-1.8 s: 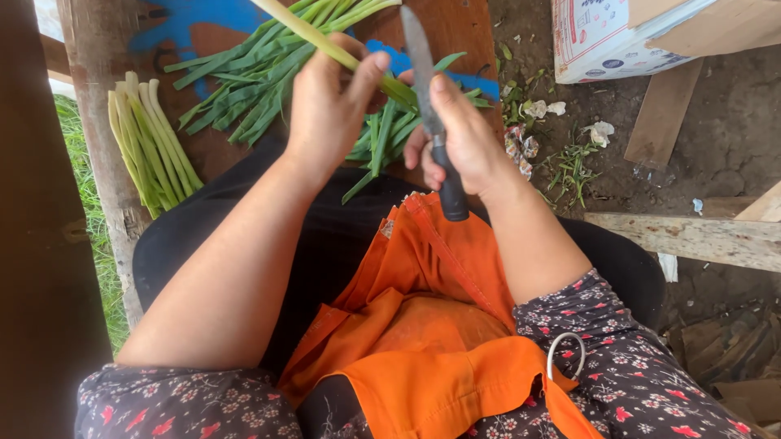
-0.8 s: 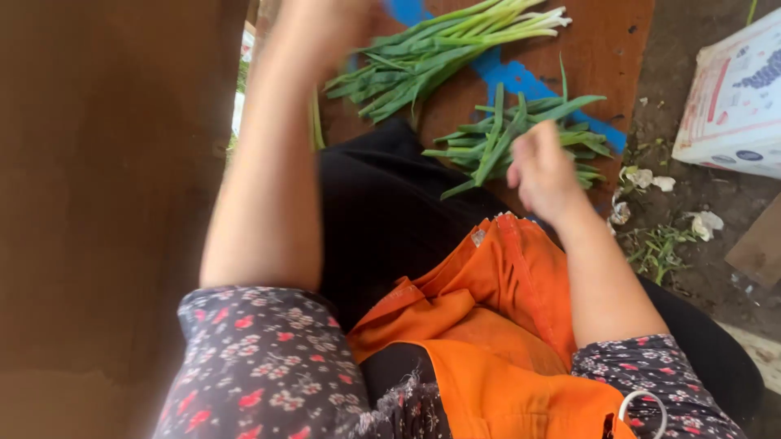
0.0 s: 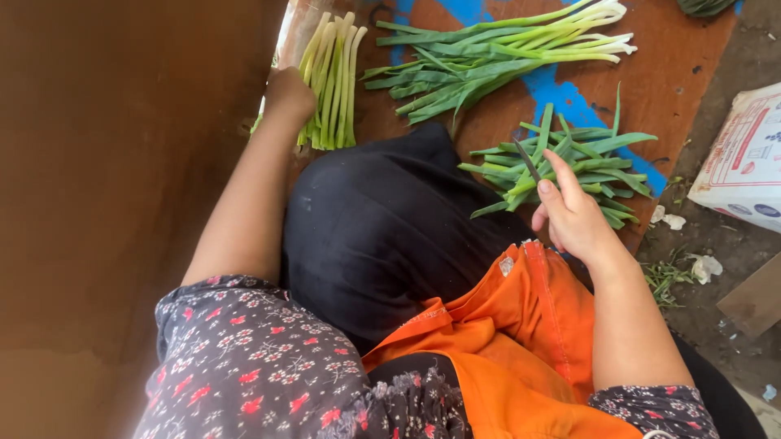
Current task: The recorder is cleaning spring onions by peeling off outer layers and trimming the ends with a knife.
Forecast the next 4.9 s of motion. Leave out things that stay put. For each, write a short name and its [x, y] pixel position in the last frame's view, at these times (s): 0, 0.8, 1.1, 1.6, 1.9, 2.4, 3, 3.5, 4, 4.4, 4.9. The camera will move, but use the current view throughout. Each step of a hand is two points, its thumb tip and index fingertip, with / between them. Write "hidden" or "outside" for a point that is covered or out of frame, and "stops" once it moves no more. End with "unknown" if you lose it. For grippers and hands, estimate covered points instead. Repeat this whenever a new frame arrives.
black-handled knife: [535, 174] [529, 172] [531, 168] hidden hidden hidden [663, 168] [635, 169] [634, 166] [639, 166] [624, 165]
spring onion: hidden hidden hidden hidden [524, 41] outside [578, 4] [653, 100] [661, 115] [640, 101] [621, 115]
left hand: [299, 90]/[297, 77] [289, 88]/[288, 62] [284, 97]/[288, 70] [364, 18]/outside [521, 59]/[526, 48] outside [564, 44]/[560, 38] [621, 134]/[620, 126] [635, 146]/[639, 138] [622, 138]/[625, 128] [618, 137]/[619, 123]
right hand: [543, 184]/[545, 154] [536, 181]/[539, 151] [539, 177]/[539, 149] [535, 179]/[535, 149] [535, 180]/[531, 157] [530, 180]/[525, 162] [704, 164]/[694, 124] [680, 150]/[635, 124] [673, 147]/[629, 139] [676, 151]/[628, 151] [664, 147]/[622, 126]

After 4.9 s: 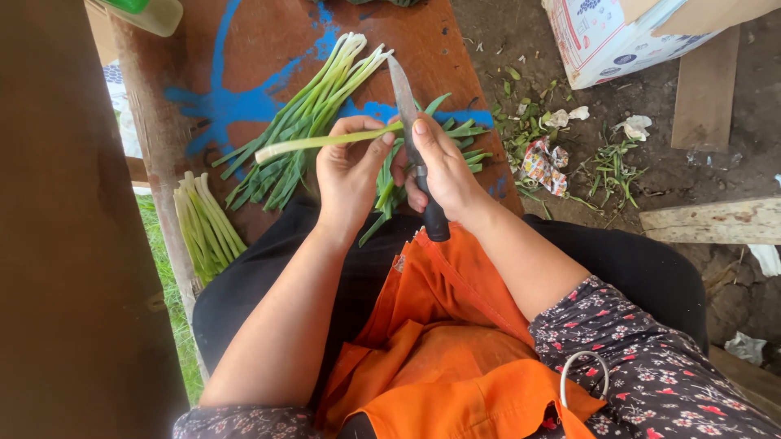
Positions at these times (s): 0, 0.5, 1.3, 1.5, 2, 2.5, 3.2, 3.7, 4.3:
black-handled knife: [416, 150] [434, 128] [437, 159] [444, 144] [420, 159] [456, 135] [432, 140] [440, 152] [449, 167]
spring onion: [354, 137] [366, 131] [323, 195] [323, 195] [323, 195] [323, 195] [233, 150] [197, 244] hidden
green spring onion leaves: hidden hidden [407, 151] [192, 120] hidden hidden hidden hidden hidden
left hand: [388, 138]/[380, 128] [403, 152]/[398, 147] [388, 178]/[395, 158] [200, 168]/[191, 153] [192, 218]/[166, 209] [268, 107]/[268, 96] [274, 152]/[266, 151] [208, 243]/[205, 235] [310, 99]/[316, 88]
right hand: [423, 122]/[395, 121] [441, 105]/[430, 125] [455, 117]/[415, 149] [456, 110]/[414, 101] [423, 126]/[390, 111] [468, 97]/[435, 76] [437, 110]/[413, 93] [440, 122]/[420, 106] [448, 132]/[434, 135]

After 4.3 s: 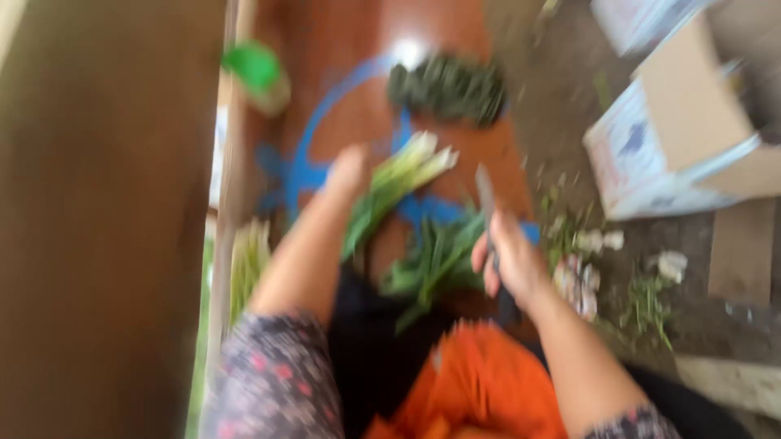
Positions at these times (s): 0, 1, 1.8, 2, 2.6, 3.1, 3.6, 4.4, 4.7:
black-handled knife: [494, 241] [486, 241] [476, 228] [476, 229] [470, 227] [470, 225] [449, 242] [460, 224] [466, 223]
spring onion: hidden [374, 110] [372, 155] [399, 185] [422, 193] [462, 246] [328, 158] [432, 216] [492, 244]
left hand: [370, 161]/[376, 153] [366, 126]/[366, 122] [389, 162]/[392, 150] [429, 197]/[428, 185] [452, 212]/[448, 200] [446, 233]/[455, 223] [337, 159]/[333, 153] [438, 218]/[442, 209] [455, 249]/[462, 234]
right hand: [500, 211]/[483, 211] [490, 225]/[478, 205] [490, 205]/[461, 183] [488, 199]/[456, 180] [478, 201]/[458, 213] [475, 200]/[465, 215] [453, 212]/[437, 216] [476, 201]/[450, 219] [472, 200]/[449, 230]

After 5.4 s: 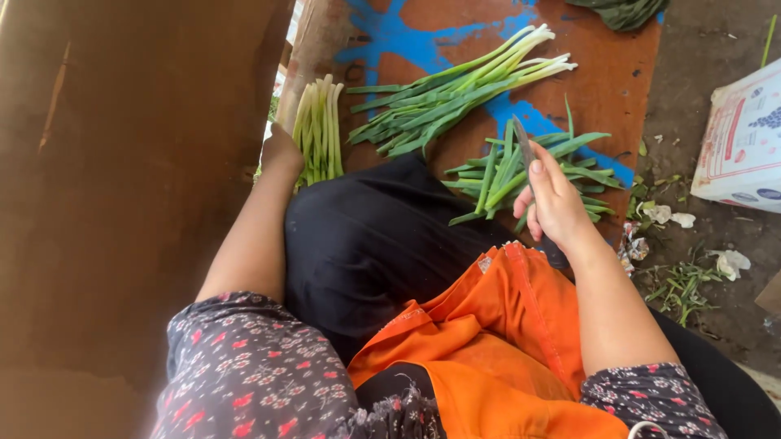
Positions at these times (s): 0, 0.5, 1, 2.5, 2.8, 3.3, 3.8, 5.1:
black-handled knife: [535, 185] [535, 184] [532, 186] [582, 163] [568, 171] [567, 171] [533, 180] [549, 195]
spring onion: hidden hidden hidden [481, 27] [537, 90] [553, 135] [439, 38] [572, 127]
left hand: [287, 146]/[270, 124] [296, 144]/[292, 122] [284, 127]/[281, 107] [506, 63]/[499, 42] [555, 141]/[555, 122] [559, 164]/[565, 154] [461, 46]/[453, 34] [553, 171]/[567, 151]
right hand: [537, 159]/[527, 143] [538, 158]/[524, 142] [538, 160]/[526, 144] [619, 147]/[584, 111] [606, 145]/[559, 133] [596, 147]/[560, 157] [557, 158]/[533, 164] [576, 148]/[531, 181]

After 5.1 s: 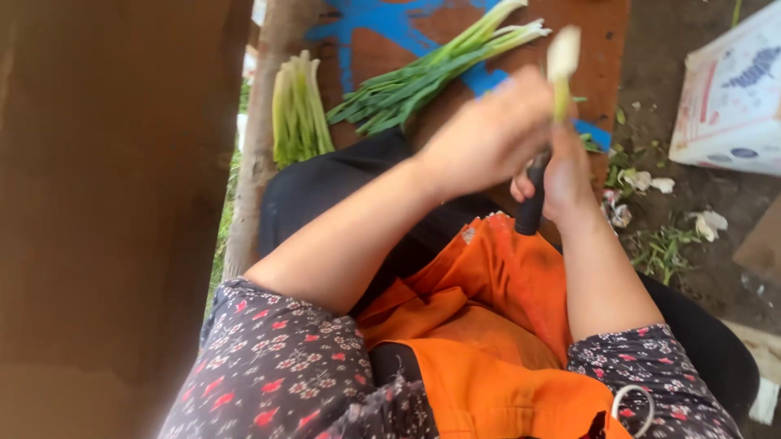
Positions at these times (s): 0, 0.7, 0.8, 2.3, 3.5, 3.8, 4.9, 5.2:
black-handled knife: [539, 165] [515, 162] [516, 162] [509, 141] [559, 133] [557, 136] [539, 142] [498, 175]
spring onion: [561, 91] [280, 108] [280, 108] hidden hidden hidden hidden hidden
spring onion: hidden hidden hidden outside [528, 85] [528, 87] [528, 116] outside
left hand: [543, 135]/[557, 113] [268, 133]/[270, 119] [270, 137]/[273, 119] outside [557, 114]/[560, 101] [547, 114]/[551, 101] [565, 131]/[552, 120] [432, 27]/[427, 12]
right hand: [566, 115]/[522, 151] [518, 130]/[501, 111] [518, 129]/[502, 111] [520, 128]/[504, 111] [593, 104]/[550, 119] [587, 109]/[556, 123] [569, 117]/[524, 134] [507, 135]/[483, 136]

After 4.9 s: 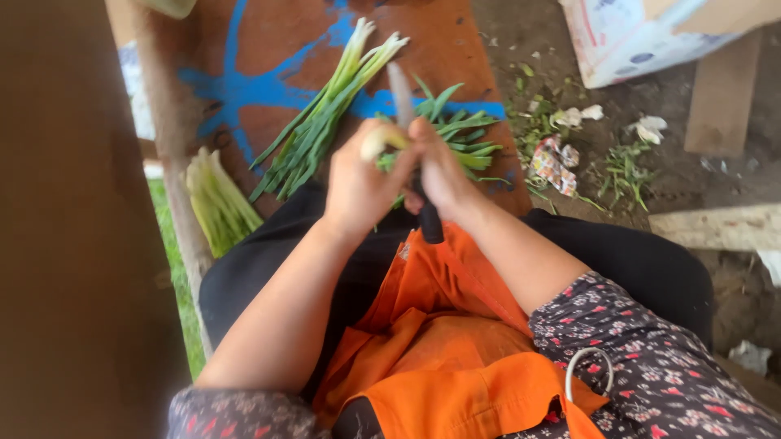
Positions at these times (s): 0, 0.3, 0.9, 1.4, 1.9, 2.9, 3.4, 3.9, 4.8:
black-handled knife: [412, 152] [398, 194] [390, 185] [392, 186] [394, 186] [391, 183] [389, 184] [386, 184] hidden
spring onion: [388, 138] [244, 88] [179, 214] [193, 210] [199, 203] [192, 208] [198, 205] [198, 205] hidden
left hand: [415, 143]/[399, 139] [253, 113]/[240, 104] [190, 232]/[182, 225] [200, 227]/[183, 218] [192, 213]/[185, 195] [196, 222]/[183, 206] [185, 213]/[181, 204] [167, 171]/[163, 164] [285, 50]/[289, 49]
right hand: [423, 122]/[400, 150] [382, 160]/[370, 165] [372, 170]/[364, 154] [373, 172]/[366, 155] [375, 171]/[366, 157] [375, 172]/[370, 159] [373, 173]/[368, 163] [373, 176]/[368, 164] [379, 196]/[380, 185]

